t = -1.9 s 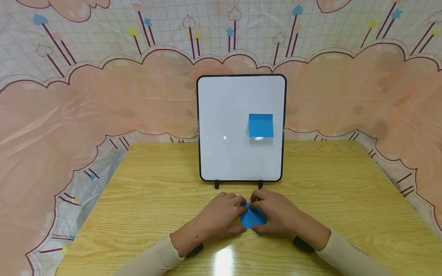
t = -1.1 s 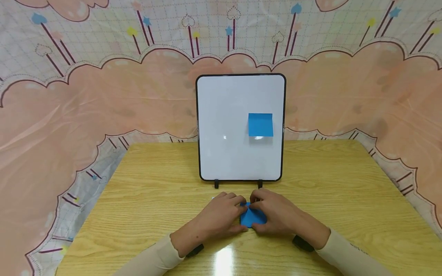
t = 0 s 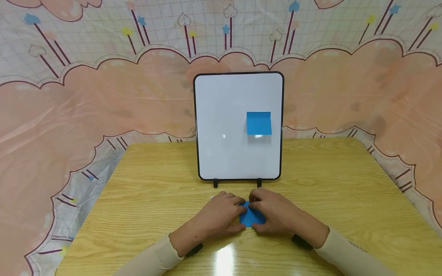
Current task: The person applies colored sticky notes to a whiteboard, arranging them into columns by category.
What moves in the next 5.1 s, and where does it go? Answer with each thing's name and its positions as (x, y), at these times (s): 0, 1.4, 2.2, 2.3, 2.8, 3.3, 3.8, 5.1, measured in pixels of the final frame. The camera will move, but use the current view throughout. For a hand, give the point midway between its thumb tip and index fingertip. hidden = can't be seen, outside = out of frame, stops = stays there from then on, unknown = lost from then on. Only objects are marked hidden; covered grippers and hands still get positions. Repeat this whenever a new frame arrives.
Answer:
blue square sticky note: (252, 214) (253, 213) (250, 207) (250, 207) (250, 204) (249, 203) (249, 201) (251, 199)
left hand: (242, 219) (244, 221) (246, 234) (247, 234) (247, 236) (248, 229) stops
right hand: (245, 216) (245, 213) (244, 211) (245, 211) (249, 207) (249, 207) (250, 205) (249, 199)

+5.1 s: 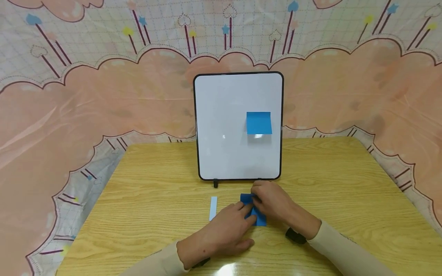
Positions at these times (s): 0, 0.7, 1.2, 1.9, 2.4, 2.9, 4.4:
blue square sticky note: (251, 199) (251, 196) (252, 182) (253, 179) (255, 173) (256, 168) (256, 155)
right hand: (249, 199) (249, 195) (251, 184) (254, 181) (258, 175) (259, 171) (257, 158)

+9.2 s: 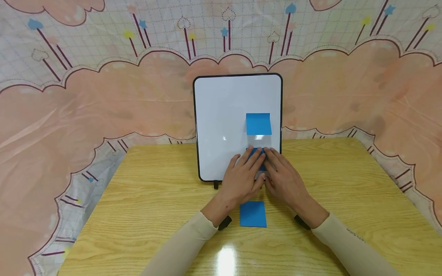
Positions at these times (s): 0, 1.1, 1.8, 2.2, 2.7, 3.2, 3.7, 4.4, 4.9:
left hand: (259, 163) (254, 165) (248, 165) unknown

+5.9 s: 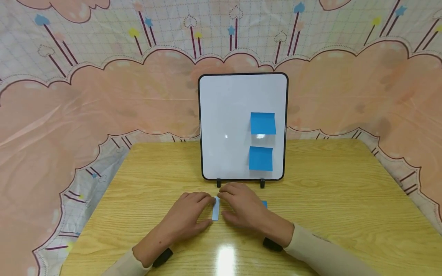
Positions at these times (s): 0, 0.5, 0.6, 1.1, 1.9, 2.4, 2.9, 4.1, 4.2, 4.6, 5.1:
pale blue narrow sticky strip: (216, 209) (216, 209) (216, 209) (216, 209) (215, 211) (214, 209) (214, 202) (213, 196) (213, 196) (214, 193) (213, 185)
right hand: (216, 203) (213, 212) (213, 214) (213, 216) (211, 215) (212, 209) (213, 204) (211, 200) (211, 199) (211, 193) (211, 186)

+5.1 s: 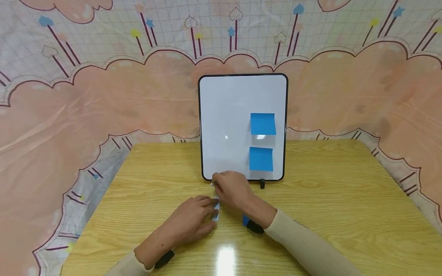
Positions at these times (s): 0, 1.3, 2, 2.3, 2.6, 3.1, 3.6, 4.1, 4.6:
pale blue narrow sticky strip: (213, 184) (217, 168) (227, 142) (229, 135) (229, 128) (230, 123) (231, 121) stops
right hand: (211, 185) (215, 167) (222, 142) (225, 136) (225, 129) (226, 124) stops

